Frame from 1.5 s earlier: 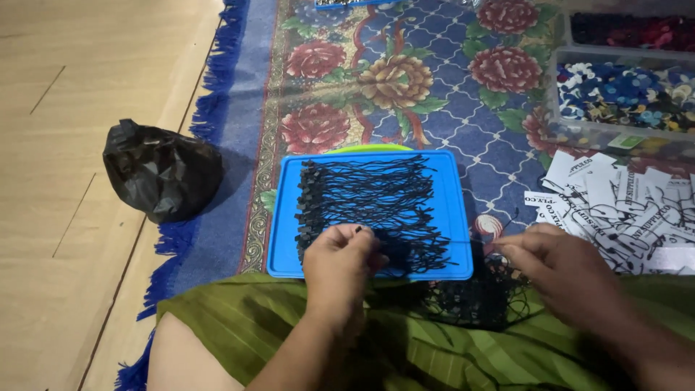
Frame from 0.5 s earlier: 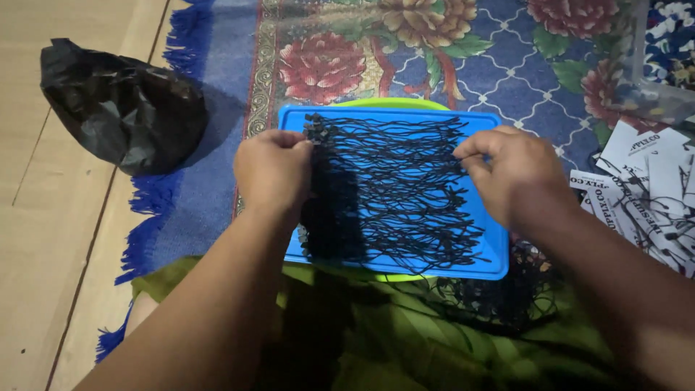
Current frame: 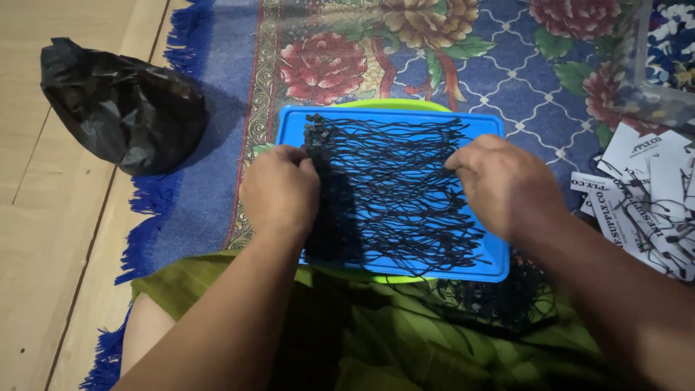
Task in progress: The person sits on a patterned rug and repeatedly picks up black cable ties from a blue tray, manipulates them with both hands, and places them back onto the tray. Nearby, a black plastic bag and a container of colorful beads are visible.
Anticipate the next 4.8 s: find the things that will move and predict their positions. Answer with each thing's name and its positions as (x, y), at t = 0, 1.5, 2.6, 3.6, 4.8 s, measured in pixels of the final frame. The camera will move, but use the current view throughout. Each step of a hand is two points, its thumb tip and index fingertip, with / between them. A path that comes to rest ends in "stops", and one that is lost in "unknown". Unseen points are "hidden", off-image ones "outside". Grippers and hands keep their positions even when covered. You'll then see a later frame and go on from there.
black string tie: hidden hidden hidden (567, 347) (576, 359)
left hand: (306, 165)/(305, 163) (542, 381)/(538, 325) (580, 378)/(566, 376) (601, 387)/(555, 381) outside/(587, 359)
right hand: (464, 168)/(454, 169) (608, 356)/(592, 355) (612, 362)/(579, 308) (585, 348)/(561, 326) (590, 365)/(569, 362)

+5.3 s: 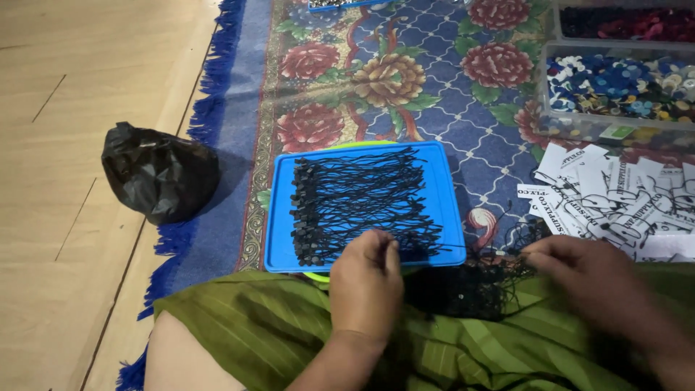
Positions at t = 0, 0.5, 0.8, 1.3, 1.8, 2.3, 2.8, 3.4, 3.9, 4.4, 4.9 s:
black string tie: (456, 248) (414, 231) (367, 205) (357, 194) hidden hidden hidden hidden hidden hidden hidden
black string tie: hidden hidden hidden hidden hidden hidden hidden (469, 282) (483, 292) (446, 263) (362, 228)
left hand: (390, 249)/(390, 247) (339, 233)/(340, 231) (299, 205)/(301, 201) (297, 195)/(303, 195) (366, 222)/(370, 217) (454, 317)/(457, 275) (451, 322)/(447, 302) (425, 277)/(428, 283) (449, 302)/(452, 305) (376, 264)/(391, 255) (300, 227)/(300, 223)
right hand: (535, 263)/(527, 262) (497, 250)/(495, 248) (445, 214)/(442, 210) (421, 198)/(415, 195) (494, 270)/(481, 260) (492, 318)/(490, 323) (489, 304)/(484, 306) (521, 295)/(507, 301) (525, 287)/(511, 300) (518, 278)/(509, 281) (438, 242)/(431, 232)

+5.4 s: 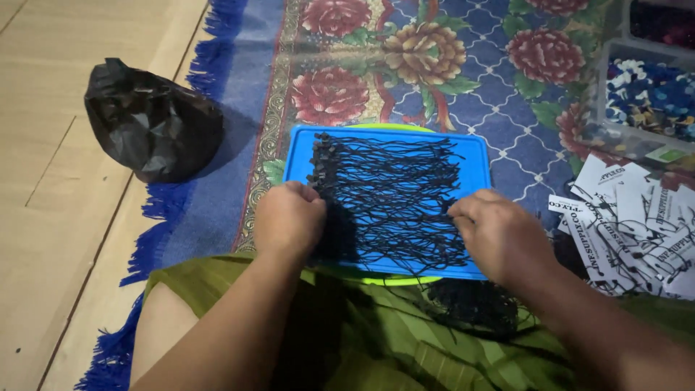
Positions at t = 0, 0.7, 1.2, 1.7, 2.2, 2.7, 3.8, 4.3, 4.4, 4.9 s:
black string tie: hidden hidden (533, 347) (542, 358) (537, 354) (539, 355) hidden hidden hidden hidden
left hand: (318, 207)/(317, 206) (443, 280)/(444, 281) (516, 369)/(513, 364) outside/(529, 381) outside/(539, 333) (524, 372)/(525, 300) (492, 309)/(497, 303) (509, 304)/(518, 309) (509, 306)/(528, 301) (524, 329)/(526, 332)
right hand: (463, 219)/(457, 217) (497, 330)/(503, 334) (556, 350)/(552, 363) (560, 362)/(553, 375) (554, 360)/(540, 377) (556, 357)/(536, 368) (541, 305)/(507, 290) (539, 338)/(490, 292) (542, 334)/(514, 323) (539, 335)/(516, 271)

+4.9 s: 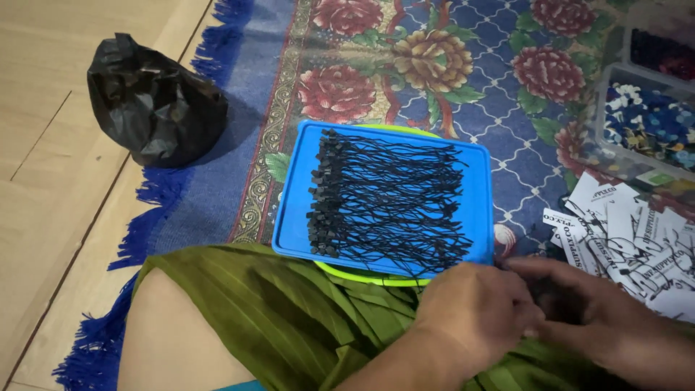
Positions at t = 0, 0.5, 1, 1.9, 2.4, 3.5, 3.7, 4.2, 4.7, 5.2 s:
black string tie: hidden (490, 273) (425, 234) hidden hidden hidden hidden hidden hidden hidden
black string tie: hidden hidden hidden hidden hidden (518, 330) (518, 325) (501, 309) (441, 243) (403, 215)
left hand: (525, 320)/(525, 324) (438, 255)/(441, 250) (349, 215)/(351, 211) (346, 199)/(340, 194) (507, 359)/(507, 313) (513, 333)/(509, 344) (524, 349)/(515, 341) (511, 325)/(512, 323) (381, 228)/(380, 233) (317, 209)/(331, 195)
right hand: (531, 332)/(510, 272) (556, 311)/(539, 308) (501, 267)/(497, 250) (534, 254)/(530, 249) (511, 354)/(504, 364) (525, 342)/(500, 340) (520, 325)/(507, 340) (516, 310)/(500, 319) (503, 277)/(499, 285) (476, 242)/(473, 239)

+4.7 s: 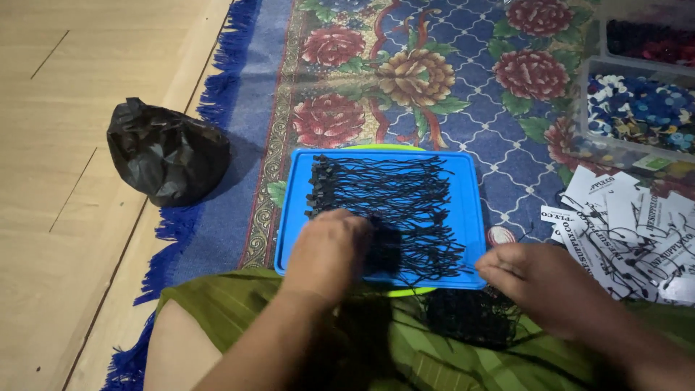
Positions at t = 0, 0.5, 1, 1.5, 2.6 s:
black string tie: (421, 249) (384, 225) (375, 226) hidden hidden
left hand: (361, 239)/(361, 244) (302, 226)/(316, 212) (313, 225)/(314, 221) (414, 278)/(406, 288) (502, 333)/(505, 343)
right hand: (485, 277)/(484, 285) (457, 245)/(456, 242) (449, 237)/(439, 232) (477, 345)/(469, 316) (526, 360)/(500, 308)

